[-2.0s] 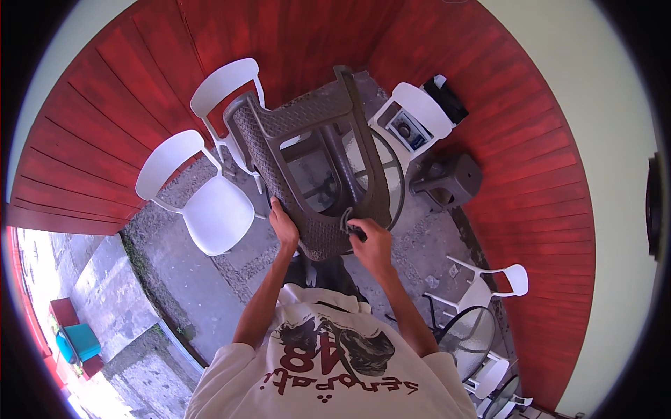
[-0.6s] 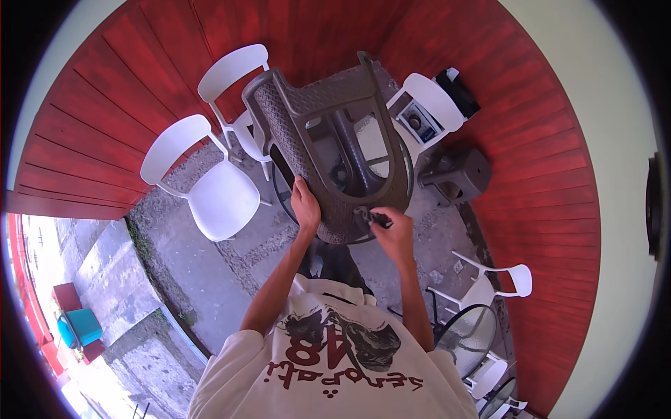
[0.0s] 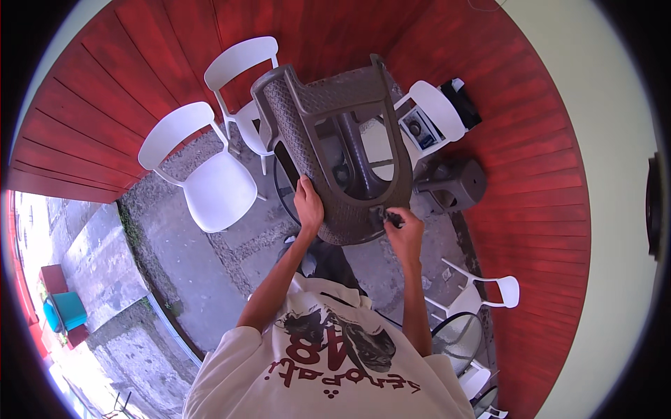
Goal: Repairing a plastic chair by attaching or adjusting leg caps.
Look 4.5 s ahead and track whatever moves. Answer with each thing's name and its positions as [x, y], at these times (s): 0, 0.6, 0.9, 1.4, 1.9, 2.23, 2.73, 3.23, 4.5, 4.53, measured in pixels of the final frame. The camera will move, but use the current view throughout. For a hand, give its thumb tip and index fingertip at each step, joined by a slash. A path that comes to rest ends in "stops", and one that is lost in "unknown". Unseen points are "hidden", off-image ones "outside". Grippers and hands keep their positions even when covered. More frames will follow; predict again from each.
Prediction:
brown plastic stool: [335, 153] [338, 152] [343, 151] [358, 164] [357, 164] [354, 169] [358, 174] [363, 172] stops
dark gray folded cloth: [387, 218] [355, 225] [339, 251] [334, 220] [343, 216] [345, 148] [335, 144] [326, 111] [334, 88] [332, 89]
left hand: [301, 175]/[308, 177] [304, 173]/[312, 174] [305, 169]/[313, 172] [332, 162]/[347, 176] [332, 160]/[348, 177] [325, 162]/[341, 181] [319, 168]/[333, 182] stops
right hand: [385, 224]/[386, 213] [356, 231]/[353, 220] [349, 247]/[341, 239] [345, 213]/[331, 206] [353, 209]/[342, 205] [351, 159]/[342, 152] [341, 142]/[331, 137] [333, 119]/[325, 112] [337, 80]/[329, 73] [337, 82]/[329, 75]

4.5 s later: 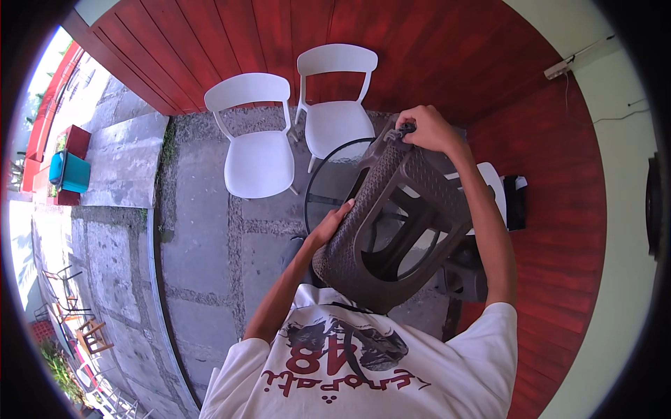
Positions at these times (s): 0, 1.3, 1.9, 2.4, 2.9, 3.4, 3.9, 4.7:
brown plastic stool: [394, 217] [401, 222] [404, 225] [401, 228] [403, 224] [403, 224] [407, 225] [410, 224]
dark gray folded cloth: [403, 131] [417, 154] [376, 239] [369, 256] [364, 258] [364, 260] [377, 264] [373, 261]
left hand: [350, 199]/[358, 215] [398, 168]/[397, 149] [396, 176]/[396, 157] [367, 216]/[372, 219] [372, 216]/[370, 229] [371, 218]/[374, 229] [377, 225]/[381, 229] [363, 239]/[369, 231]
right hand: [410, 127]/[406, 117] [421, 173]/[419, 146] [378, 259]/[382, 230] [370, 268]/[379, 247] [363, 265]/[374, 248] [363, 267]/[376, 251] [375, 267]/[390, 254] [373, 266]/[385, 252]

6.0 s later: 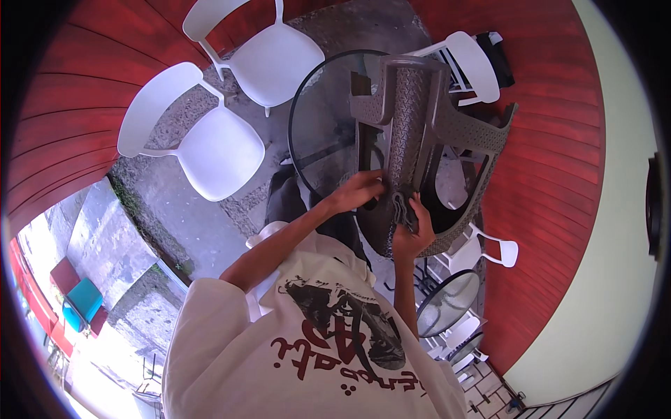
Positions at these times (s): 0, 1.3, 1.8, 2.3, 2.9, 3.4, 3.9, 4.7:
brown plastic stool: [426, 153] [414, 154] [414, 155] [419, 155] [403, 155] [409, 160] [408, 152] [409, 152]
dark gray folded cloth: [404, 211] [445, 208] [445, 208] [437, 203] [404, 188] [386, 86] [419, 40] [433, 51]
left hand: [383, 184]/[384, 177] [397, 196]/[389, 197] [397, 188]/[390, 196] [388, 189]/[381, 189] [360, 156]/[368, 169] [365, 155]/[377, 165] [367, 155]/[369, 172] [367, 151]/[370, 169]
right hand: [405, 213]/[411, 197] [439, 210]/[452, 204] [438, 210]/[450, 202] [430, 206]/[443, 198] [405, 199]/[416, 173] [407, 102]/[389, 75] [415, 47]/[415, 24] [433, 64]/[434, 41]

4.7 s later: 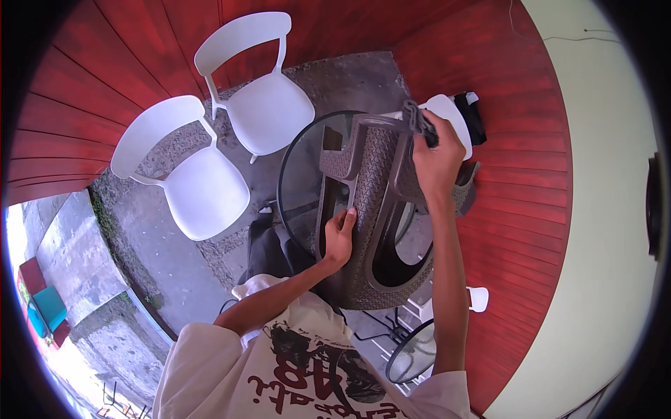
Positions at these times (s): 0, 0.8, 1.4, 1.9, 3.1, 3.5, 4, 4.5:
brown plastic stool: [388, 209] [388, 210] [389, 206] [385, 207] [370, 212] [373, 211] [373, 204] [379, 201]
dark gray folded cloth: [419, 122] [390, 141] [370, 234] [352, 263] [377, 301] [406, 263] [435, 217] [415, 206]
left hand: [350, 207]/[352, 224] [350, 206]/[355, 217] [347, 201]/[354, 212] [337, 194]/[343, 210] [312, 185]/[323, 188] [301, 181]/[310, 178] [309, 186]/[318, 182] [319, 190]/[331, 193]
right hand: [418, 133]/[421, 113] [408, 152]/[392, 129] [386, 240]/[378, 219] [366, 272]/[359, 253] [377, 302]/[385, 294] [405, 270]/[413, 261] [433, 218]/[442, 209] [415, 211]/[420, 199]

